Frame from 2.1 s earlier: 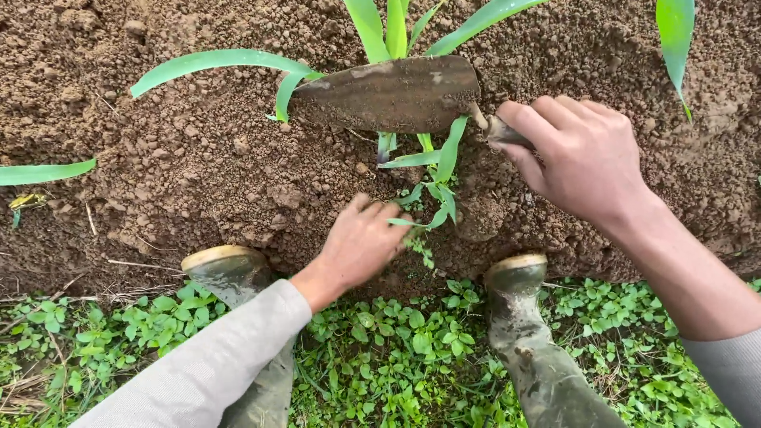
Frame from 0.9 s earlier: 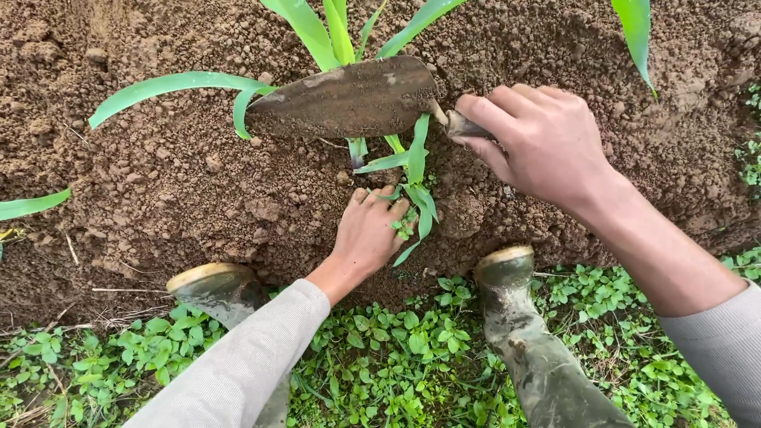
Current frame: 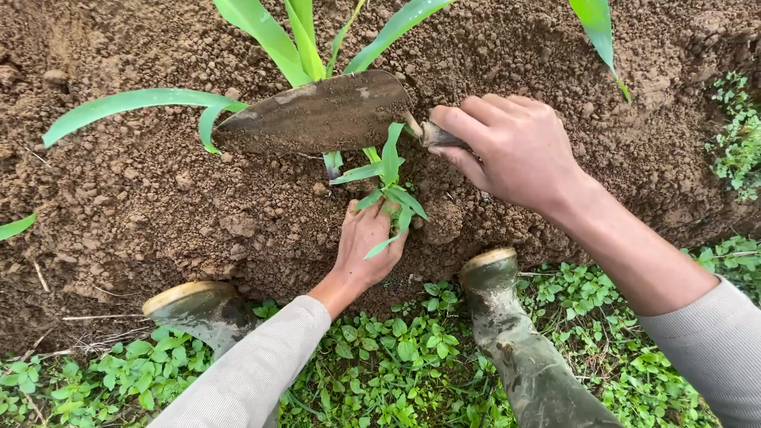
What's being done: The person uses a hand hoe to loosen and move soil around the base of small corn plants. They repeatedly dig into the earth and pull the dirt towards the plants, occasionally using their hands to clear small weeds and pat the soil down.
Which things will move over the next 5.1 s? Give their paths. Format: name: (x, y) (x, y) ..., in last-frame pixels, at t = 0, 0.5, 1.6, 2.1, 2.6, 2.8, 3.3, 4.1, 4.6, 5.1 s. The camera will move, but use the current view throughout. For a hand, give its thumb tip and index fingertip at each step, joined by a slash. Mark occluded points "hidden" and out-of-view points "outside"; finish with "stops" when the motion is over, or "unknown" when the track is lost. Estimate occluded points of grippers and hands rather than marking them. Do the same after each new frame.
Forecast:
hand hoe with wooden handle: (340, 115) (342, 116) (350, 107) (307, 185) (411, 122) (420, 125) (415, 120) (380, 104) outside (671, 29)
left hand: (405, 223)/(400, 204) (405, 209)/(414, 199) (370, 341)/(374, 322) (324, 221)/(321, 208) (305, 164)/(341, 123) (314, 141)/(365, 114) (335, 148)/(344, 138) (376, 284)/(381, 240) (366, 261)/(369, 241) (375, 293)/(376, 276)
right hand: (438, 144)/(435, 119) (437, 145)/(433, 118) (443, 142)/(441, 117) (413, 280)/(395, 228) (475, 265)/(443, 199) (489, 266)/(460, 207) (492, 250)/(458, 196) (489, 199)/(442, 167) (687, 114)/(690, 127) (697, 142)/(684, 155)

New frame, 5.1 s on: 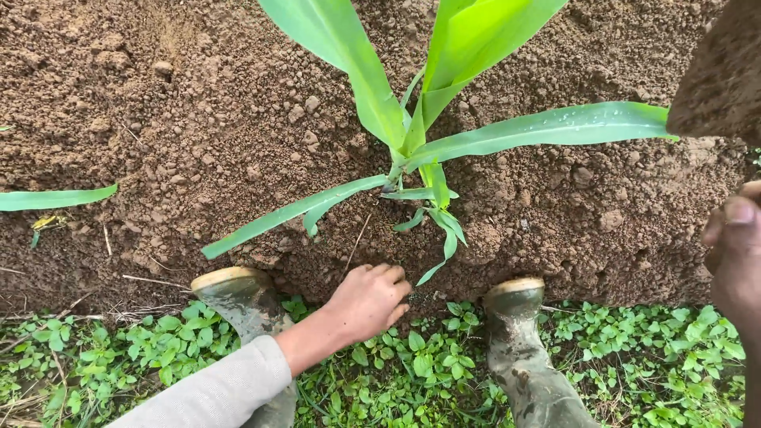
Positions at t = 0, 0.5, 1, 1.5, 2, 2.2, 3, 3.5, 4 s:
hand hoe with wooden handle: (725, 89) (515, 149) (142, 109) (103, 79) (159, 25) (183, 8) outside outside outside
left hand: (404, 300)/(406, 284) (419, 286)/(421, 272) (160, 141)/(185, 120) (118, 96)/(149, 111) (141, 87)/(151, 100) (133, 84)/(141, 92) (221, 125)/(171, 85) (177, 120)/(129, 83) (196, 127)/(126, 71)
right hand: (742, 196)/(726, 208) (572, 292)/(587, 269) (247, 239)/(247, 215) (168, 200)/(166, 188) (217, 132)/(210, 145) (217, 108)/(213, 125) outside (269, 54)/(299, 56) outside

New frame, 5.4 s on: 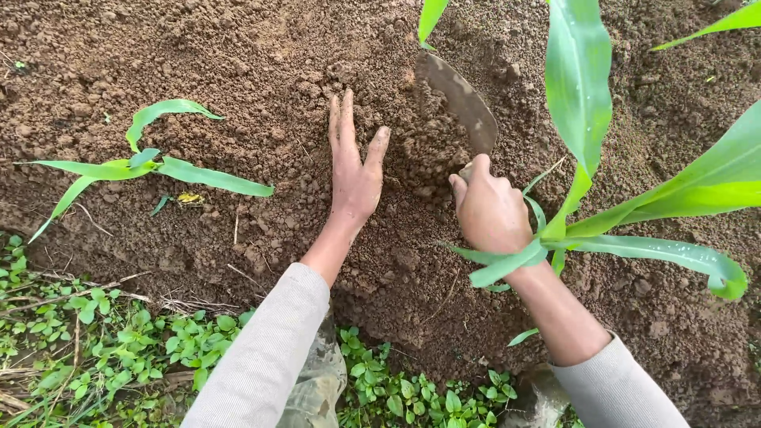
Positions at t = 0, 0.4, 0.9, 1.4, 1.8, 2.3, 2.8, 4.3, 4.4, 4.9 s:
hand hoe with wooden handle: (466, 113) (487, 84) (489, 111) (535, 105) (445, 102) (426, 52) (418, 114) (475, 90) (489, 91) (522, 100)
left hand: (384, 128)/(348, 89) (419, 122)/(397, 92) (485, 207)/(486, 201) (429, 188)/(406, 151) (461, 247)/(454, 198) (369, 170)/(336, 128) (360, 163)/(322, 121) (447, 135)/(432, 125) (472, 139)/(465, 140) (531, 213)/(522, 217)
right hand: (451, 181)/(473, 186) (493, 146)/(522, 162) (506, 185)/(536, 204) (538, 165)/(557, 175) (464, 167)/(480, 172) (426, 91)/(436, 104) (430, 175)/(447, 167) (494, 155)/(526, 162) (509, 153)/(537, 161) (536, 153)/(576, 169)

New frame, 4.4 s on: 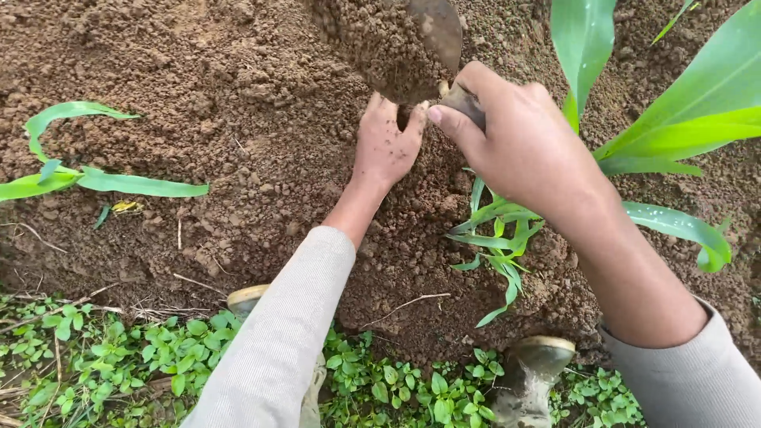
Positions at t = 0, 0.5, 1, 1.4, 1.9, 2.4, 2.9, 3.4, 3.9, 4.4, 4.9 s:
hand hoe with wooden handle: (402, 45) (439, 51) (418, 47) (349, 49) (354, 21) (311, 104) (405, 78) (390, 53) (433, 96) (471, 93) outside
left hand: (420, 105)/(416, 108) (493, 180)/(484, 186) (448, 229)/(453, 186) (291, 122)/(251, 76) (275, 156)/(251, 104) (239, 124)/(204, 88) (256, 117)/(231, 89) (302, 121)/(296, 101) (436, 208)/(439, 174) (447, 278)/(451, 225) (460, 304)/(448, 245)
right hand: (437, 116)/(470, 122) (467, 112)/(512, 125) (443, 113)/(476, 127) (382, 99)/(402, 98) (353, 77)/(366, 85) (330, 160)/(349, 157) (407, 149)/(423, 148) (417, 148)/(430, 155) (470, 189)/(483, 185) (521, 202)/(537, 194) outside

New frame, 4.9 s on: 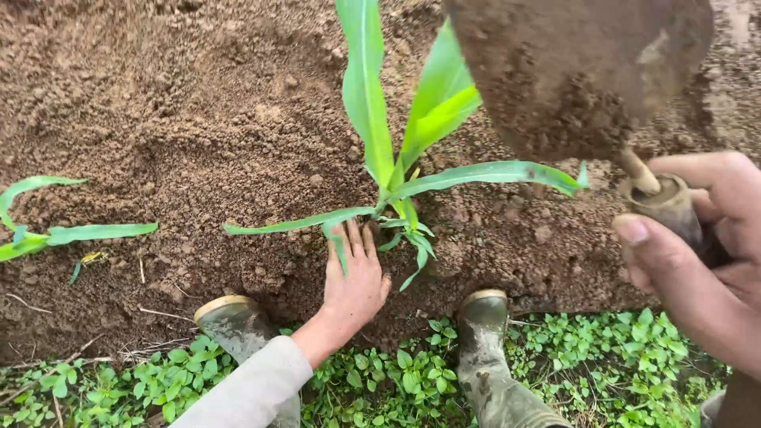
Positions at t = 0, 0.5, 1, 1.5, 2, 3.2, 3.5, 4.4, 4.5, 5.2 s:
hand hoe with wooden handle: (585, 83) outside outside (621, 65) (618, 15) (583, 27) (634, 36) (577, 62) (575, 67) (568, 70)
left hand: (392, 279)/(368, 232) (484, 218)/(466, 175) (449, 105)/(413, 85) (570, 134)/(577, 113) (449, 78)/(450, 64) (478, 59)/(461, 50) (487, 68)/(467, 56) (521, 75)/(488, 68) (525, 105)/(507, 89) (437, 192)/(437, 165)
right hand: (625, 219)/(638, 182) outside outside (622, 121)/(632, 117) (612, 68)/(620, 67) (579, 82)/(587, 83) (612, 87)/(618, 91) (566, 116)/(573, 118) (567, 117)/(574, 120) (573, 109)/(583, 122)

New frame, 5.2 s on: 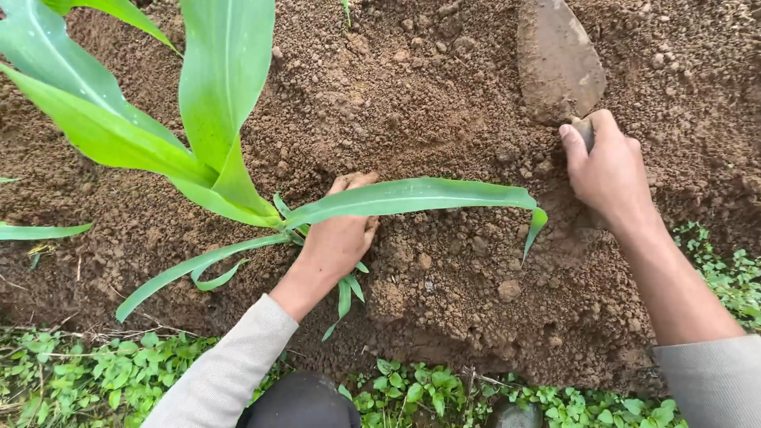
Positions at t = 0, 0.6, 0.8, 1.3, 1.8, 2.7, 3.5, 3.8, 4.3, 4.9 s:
hand hoe with wooden handle: (562, 74) (560, 75) (564, 75) (546, 67) (463, 77) (448, 49) (493, 75) stops
left hand: (377, 218)/(378, 187) (532, 216)/(545, 165) (486, 180)/(483, 170) (401, 178)/(392, 155) (379, 99)/(366, 77) (378, 91)/(353, 60) (368, 226)/(365, 210) (371, 273)/(382, 229) (364, 252)/(352, 221) (366, 270)/(357, 239)
right hand: (566, 128)/(580, 147) (567, 128)/(577, 148) (569, 127)/(581, 147) (554, 123)/(563, 138) (466, 136)/(480, 145) (466, 132)/(478, 139) (503, 119)/(520, 132) stops

